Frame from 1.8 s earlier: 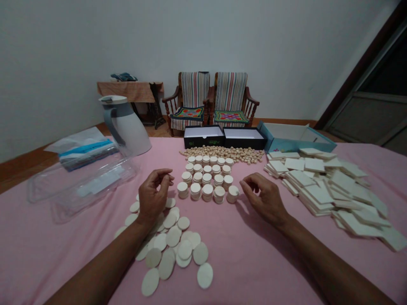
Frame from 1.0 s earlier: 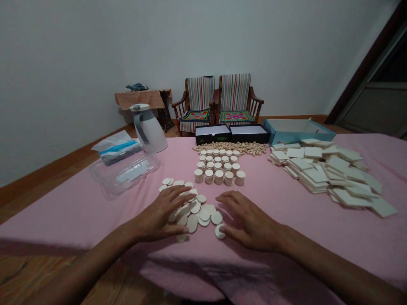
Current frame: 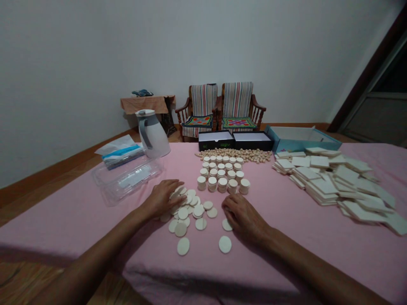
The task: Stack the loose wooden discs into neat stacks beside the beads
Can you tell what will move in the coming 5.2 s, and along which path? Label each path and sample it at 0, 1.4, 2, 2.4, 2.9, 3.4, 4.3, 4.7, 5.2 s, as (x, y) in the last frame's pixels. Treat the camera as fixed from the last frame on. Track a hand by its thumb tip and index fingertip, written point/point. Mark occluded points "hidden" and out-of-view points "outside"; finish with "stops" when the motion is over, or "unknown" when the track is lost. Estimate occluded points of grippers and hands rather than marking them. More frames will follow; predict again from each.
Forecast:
pile of loose wooden discs: (187, 210) (190, 209) (189, 210) (190, 210) (193, 213) (192, 213) (187, 208) (199, 208) (212, 212)
left hand: (184, 197)/(184, 185) (199, 206)/(193, 190) (201, 205)/(197, 193) (202, 203)/(203, 199) (216, 206)/(219, 201) (180, 222)/(186, 191) (183, 217)/(188, 195) (196, 218)/(199, 200) (209, 223)/(214, 203)
right hand: (227, 210)/(225, 214) (222, 224)/(224, 222) (224, 219)/(227, 222) (229, 210)/(233, 215) (243, 197)/(243, 199) (227, 210)/(227, 204) (189, 222)/(187, 204) (202, 224)/(199, 209) (218, 228)/(215, 208)

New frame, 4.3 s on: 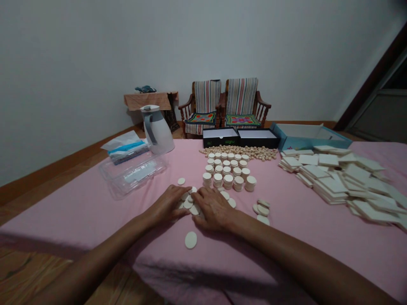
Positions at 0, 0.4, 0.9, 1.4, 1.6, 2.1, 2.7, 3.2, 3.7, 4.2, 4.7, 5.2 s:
pile of loose wooden discs: (193, 203) (204, 203) (217, 208) (224, 208) (225, 208) (224, 210) (233, 215) (233, 217) (233, 217) (233, 217) (236, 220) (236, 220)
left hand: (189, 212)/(193, 190) (201, 213)/(204, 196) (215, 218)/(220, 199) (219, 226)/(216, 193) (219, 229)/(219, 198) (221, 231)/(222, 193) (236, 209)/(229, 195) (235, 209)/(232, 199) (235, 204)/(231, 197) (237, 208)/(232, 200) (247, 207)/(239, 197) (247, 207)/(237, 201)
right hand: (195, 217)/(193, 199) (208, 219)/(205, 204) (224, 223)/(221, 204) (236, 204)/(235, 189) (239, 205)/(238, 195) (224, 213)/(230, 202) (239, 195)/(239, 189) (240, 198)/(237, 197) (238, 197)/(235, 193) (241, 199)/(237, 198) (240, 180)/(244, 173) (236, 181)/(243, 178)

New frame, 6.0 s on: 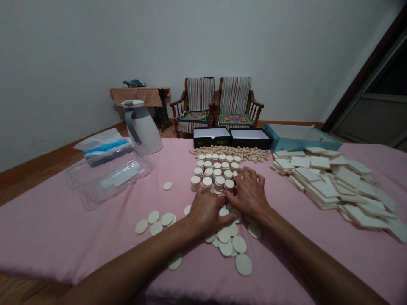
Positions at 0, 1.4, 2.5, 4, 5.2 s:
left hand: (237, 217)/(229, 209) (217, 207)/(215, 208) (216, 204)/(214, 204) (216, 204)/(215, 197) (217, 204)/(215, 197)
right hand: (227, 190)/(233, 184) (222, 187)/(220, 177) (220, 189)/(218, 178) stops

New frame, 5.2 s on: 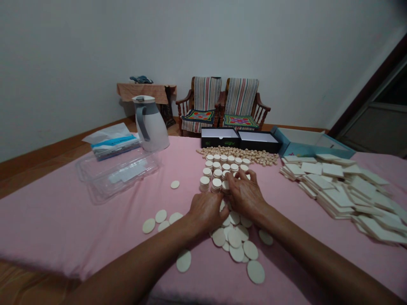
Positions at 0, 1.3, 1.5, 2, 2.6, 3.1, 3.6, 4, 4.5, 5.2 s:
left hand: (227, 206)/(224, 199) (248, 222)/(243, 203) (249, 222)/(242, 201) (245, 220)/(241, 205) (245, 218)/(241, 207) (244, 216)/(239, 207) (226, 186)/(224, 186) (214, 174)/(212, 179) (213, 173)/(211, 177) (219, 191)/(224, 184)
right hand: (232, 192)/(227, 181) (244, 193)/(236, 177) (243, 193)/(232, 176) (235, 170)/(235, 185) (225, 179)/(231, 188) (238, 170)/(240, 174) (247, 195)/(242, 185) (245, 194)/(242, 189) (253, 189)/(250, 183) (267, 213)/(262, 206)

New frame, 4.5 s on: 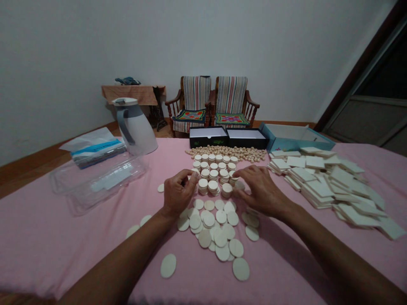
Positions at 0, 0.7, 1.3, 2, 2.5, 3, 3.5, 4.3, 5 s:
pile of loose wooden discs: (215, 225) (215, 225) (215, 225) (215, 225) (215, 225) (215, 225) (215, 225) (215, 225) (207, 222)
round wooden disc: (169, 265) (169, 265) (169, 265) (169, 265) (169, 265) (169, 265) (169, 265) (169, 265) (198, 251)
round wooden disc: (161, 188) (161, 188) (161, 188) (161, 188) (161, 188) (165, 188) (180, 199) hidden hidden
left hand: (197, 175)/(197, 178) (205, 192)/(210, 184) (215, 191)/(220, 183) (229, 195)/(234, 187) (226, 185)/(228, 173) (174, 190)/(173, 184) (185, 197)/(187, 191) (157, 261)/(169, 206) (191, 257)/(193, 208)
right hand: (238, 188)/(235, 182) (253, 210)/(249, 203) (262, 197)/(259, 200) (260, 199)/(256, 201) (261, 199)/(257, 201) (260, 200)/(257, 201) (260, 201)/(257, 202) (259, 201)/(257, 198) (208, 267)/(199, 232)

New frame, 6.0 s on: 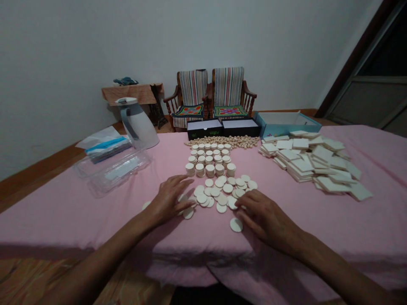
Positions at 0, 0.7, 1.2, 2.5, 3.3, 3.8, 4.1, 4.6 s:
pile of loose wooden discs: (218, 194) (215, 194) (216, 193) (246, 201) (247, 198) (244, 196) (247, 198) (255, 197)
left hand: (193, 202)/(194, 183) (177, 200)/(179, 197) (197, 223)/(197, 187) (234, 195)/(237, 181) (208, 198)/(210, 179) (202, 205)/(207, 194) (222, 204)/(225, 191) (227, 222)/(226, 182)
right hand: (243, 213)/(238, 213) (250, 201)/(243, 199) (203, 209)/(201, 185) (259, 182)/(255, 180) (253, 208)/(244, 196) (254, 208)/(242, 199) (265, 190)/(256, 184) (278, 212)/(278, 183)

